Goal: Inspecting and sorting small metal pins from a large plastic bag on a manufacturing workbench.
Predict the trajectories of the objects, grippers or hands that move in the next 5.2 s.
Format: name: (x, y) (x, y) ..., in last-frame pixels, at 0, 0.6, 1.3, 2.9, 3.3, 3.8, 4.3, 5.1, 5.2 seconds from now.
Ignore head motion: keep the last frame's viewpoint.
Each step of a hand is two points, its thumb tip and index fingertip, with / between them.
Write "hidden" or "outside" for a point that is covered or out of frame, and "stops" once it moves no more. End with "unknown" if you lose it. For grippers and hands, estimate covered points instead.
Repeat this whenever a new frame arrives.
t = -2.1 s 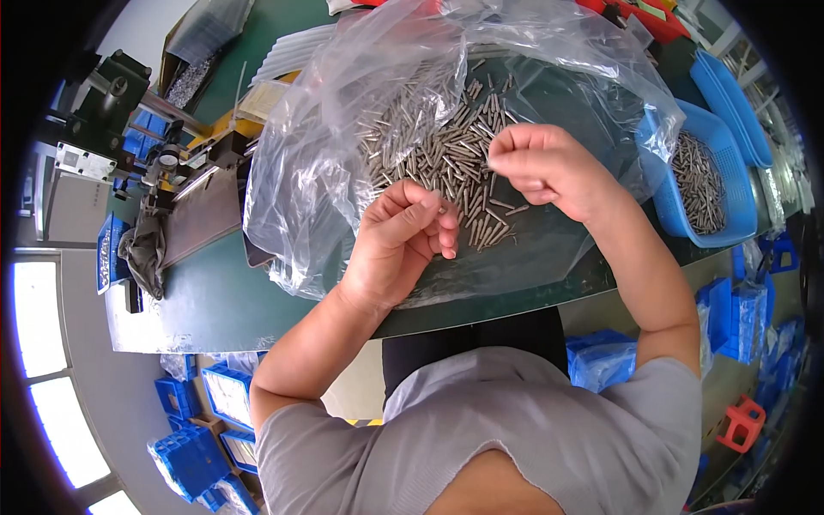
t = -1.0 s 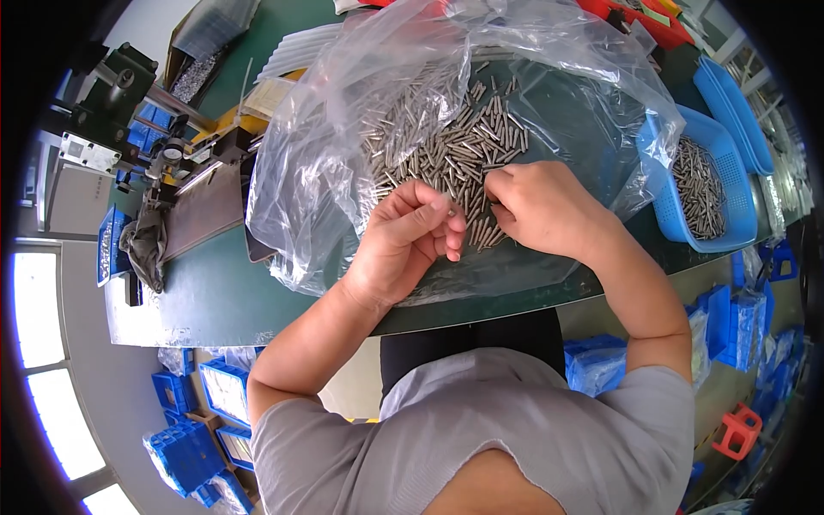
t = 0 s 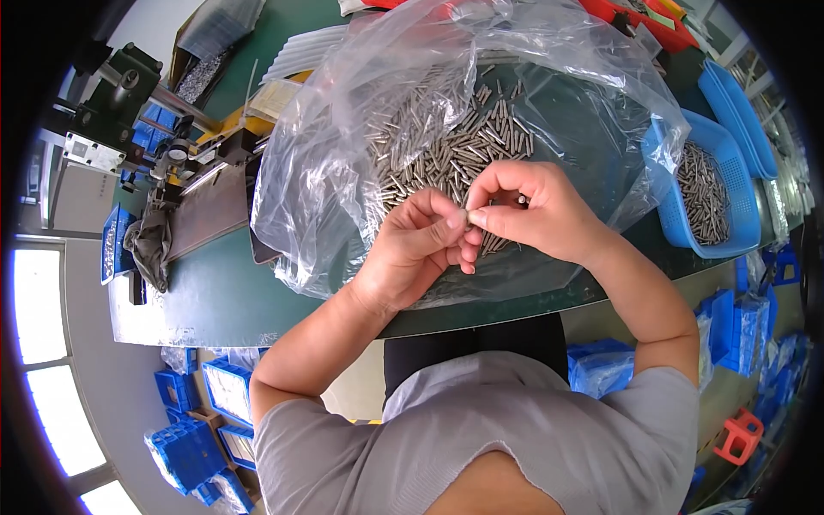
small metal ring gauge: (462, 216) (459, 220) (464, 223) (402, 170) (419, 164) (416, 170) (410, 168) (422, 180) (428, 181)
left hand: (454, 214)/(452, 221) (449, 208)/(448, 214) (451, 210)/(451, 217) (389, 166)/(396, 170) (401, 163)/(406, 166) (398, 166)/(406, 166) (396, 162)/(401, 161) (411, 172)/(418, 175) (414, 173)/(420, 177)
right hand: (483, 215)/(482, 208) (535, 150)/(527, 149) (499, 184)/(501, 186) (457, 241)/(453, 240) (455, 260)/(458, 258) (480, 241)/(484, 235) (460, 260)/(463, 261) (723, 175)/(721, 158) (709, 165)/(704, 147)

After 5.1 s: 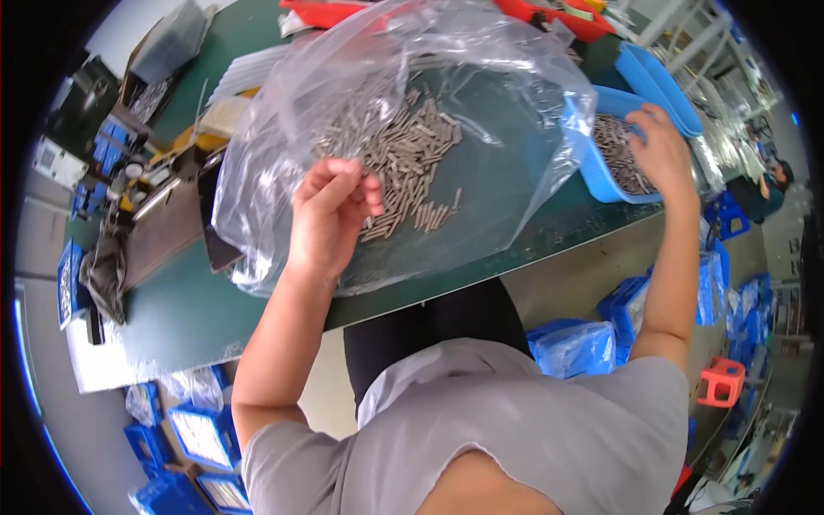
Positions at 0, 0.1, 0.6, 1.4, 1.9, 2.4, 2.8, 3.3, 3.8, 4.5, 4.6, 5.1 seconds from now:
small metal ring gauge: (362, 174) (367, 174) (379, 186) (393, 198) (394, 200) (383, 194) (385, 195) (394, 201) (400, 204) (382, 192) (381, 192) (389, 197)
small metal pin: (457, 198) (457, 198) (450, 202) (402, 188) (397, 193) (430, 169) hidden hidden hidden hidden hidden hidden
left hand: (351, 167)/(357, 170) (354, 168)/(360, 172) (364, 177)/(370, 184) (383, 188)/(387, 196) (386, 194)/(388, 201) (370, 184)/(373, 191) (372, 183)/(375, 193) (383, 188)/(384, 197) (389, 194)/(390, 202) (370, 183)/(372, 191) (368, 183)/(370, 191) (375, 185)/(378, 193)
right hand: (637, 133)/(633, 119) (620, 125)/(613, 111) (468, 197)/(463, 187) (420, 181)/(424, 176) (401, 197)/(406, 194) (440, 153)/(435, 161) (440, 212)/(433, 200) (430, 196)/(435, 189) (418, 184)/(422, 182) (448, 136)/(440, 142) (434, 182)/(430, 184) (430, 206)/(428, 197)

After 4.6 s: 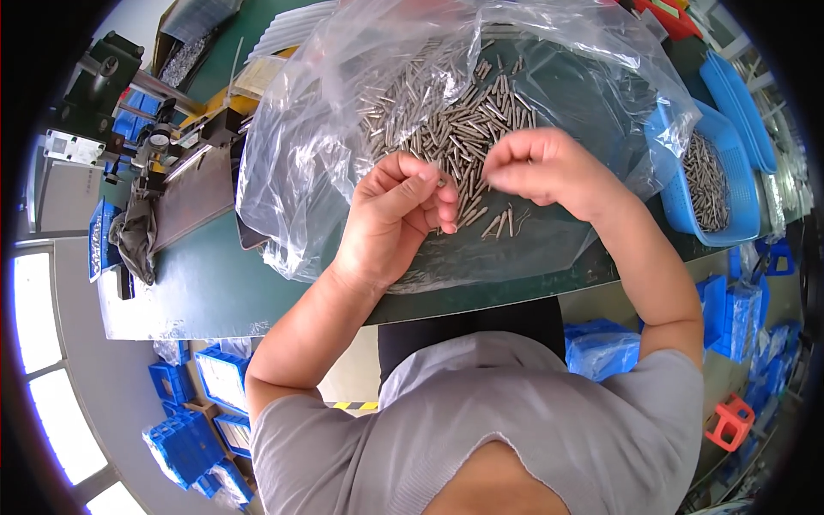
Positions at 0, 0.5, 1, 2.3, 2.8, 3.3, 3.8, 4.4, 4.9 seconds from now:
small metal ring gauge: (442, 182) (450, 188) (462, 197) (446, 184) (456, 195) (461, 196) (460, 191) (443, 183) (456, 195)
small metal pin: hidden hidden hidden (465, 226) (472, 184) (466, 192) (463, 186) hidden hidden
small metal pin: hidden hidden hidden hidden hidden hidden hidden (467, 211) (469, 186)
left hand: (427, 168)/(429, 178) (435, 172)/(438, 182) (451, 184)/(449, 191) (430, 168)/(433, 179) (446, 180)/(445, 188) (448, 181)/(447, 190) (448, 178)/(448, 187) (428, 167)/(430, 177) (444, 178)/(445, 188)
right hand: (505, 175)/(499, 176) (496, 201)/(495, 190) (495, 188)/(500, 185) (484, 224)/(481, 213) (493, 171)/(496, 171) (481, 191)/(485, 190) (477, 176)/(477, 181) (492, 205)/(484, 196) (491, 176)/(495, 173)

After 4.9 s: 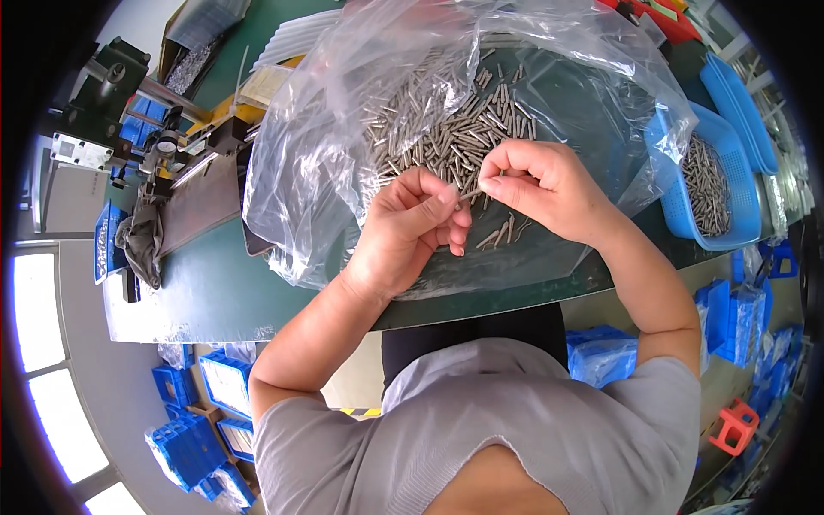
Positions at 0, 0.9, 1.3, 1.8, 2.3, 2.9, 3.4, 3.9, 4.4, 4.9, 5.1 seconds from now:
small metal pin: hidden hidden (487, 239) (482, 242) (474, 198) (470, 202) (464, 198) hidden hidden hidden hidden
small metal pin: hidden hidden hidden hidden (496, 226) (496, 226) (496, 226) (496, 226) (485, 218) (479, 213) (476, 210)
right hand: (491, 184)/(495, 182) (480, 201)/(484, 198) (496, 162)/(496, 168) (500, 238)/(497, 223) (492, 194)/(499, 190) (486, 194)/(494, 195) (471, 194)/(480, 202) (524, 128)/(518, 133) (499, 219)/(498, 203) unknown

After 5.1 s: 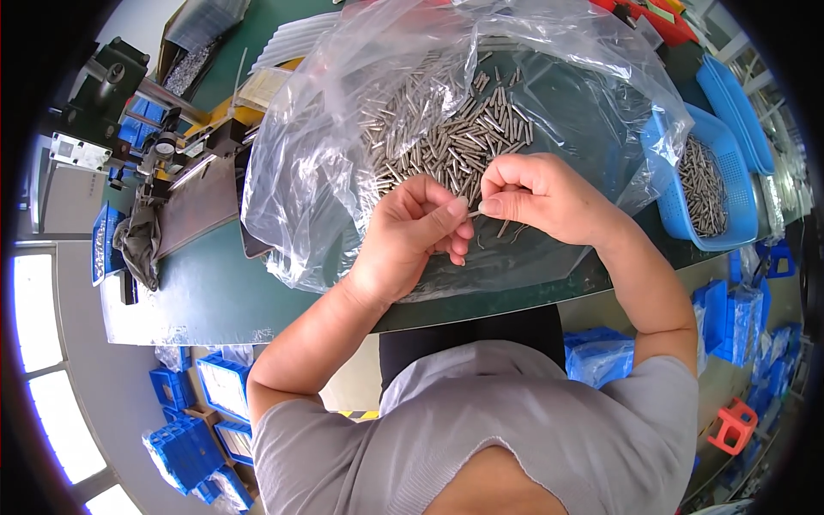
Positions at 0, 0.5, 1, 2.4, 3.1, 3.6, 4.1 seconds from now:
left hand: (456, 198)/(452, 210) (455, 202)/(453, 211) (449, 198)/(452, 206) (444, 192)/(446, 202) (440, 192)/(442, 200) (450, 199)/(450, 208) (452, 201)/(450, 211)
right hand: (484, 205)/(494, 204) (485, 206)/(499, 204) (463, 205)/(473, 210) (499, 192)/(507, 188) (509, 194)/(513, 182) (484, 181)/(476, 180) (482, 183)/(471, 183)

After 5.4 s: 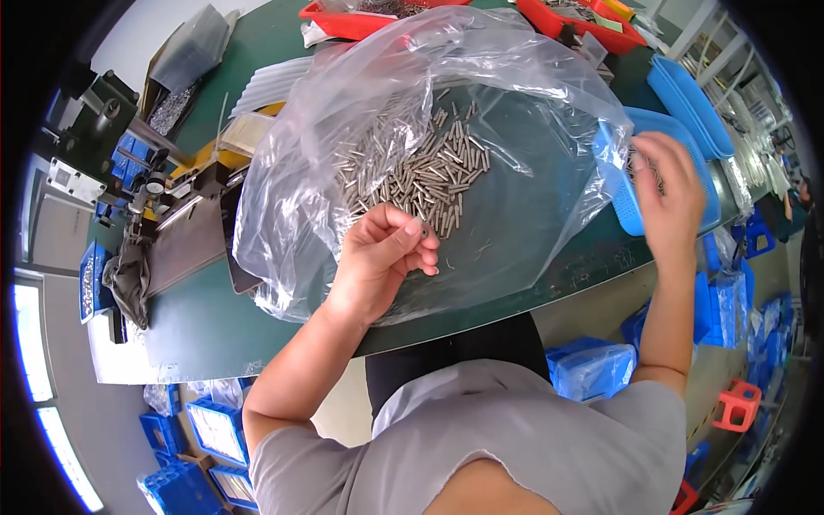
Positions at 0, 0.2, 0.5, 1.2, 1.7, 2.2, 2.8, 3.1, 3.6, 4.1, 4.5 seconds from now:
small metal pin: hidden hidden hidden hidden hidden (468, 227) (437, 224) (433, 228) (431, 215) hidden hidden
right hand: (637, 166)/(634, 147) (502, 195)/(493, 182) (471, 203)/(463, 195) (449, 215)/(445, 214) (440, 221)/(446, 224) (478, 235)/(470, 224) (453, 208)/(451, 209) (446, 216)/(446, 218) (459, 171)/(455, 185) (486, 147)/(478, 149) (453, 209)/(456, 196)

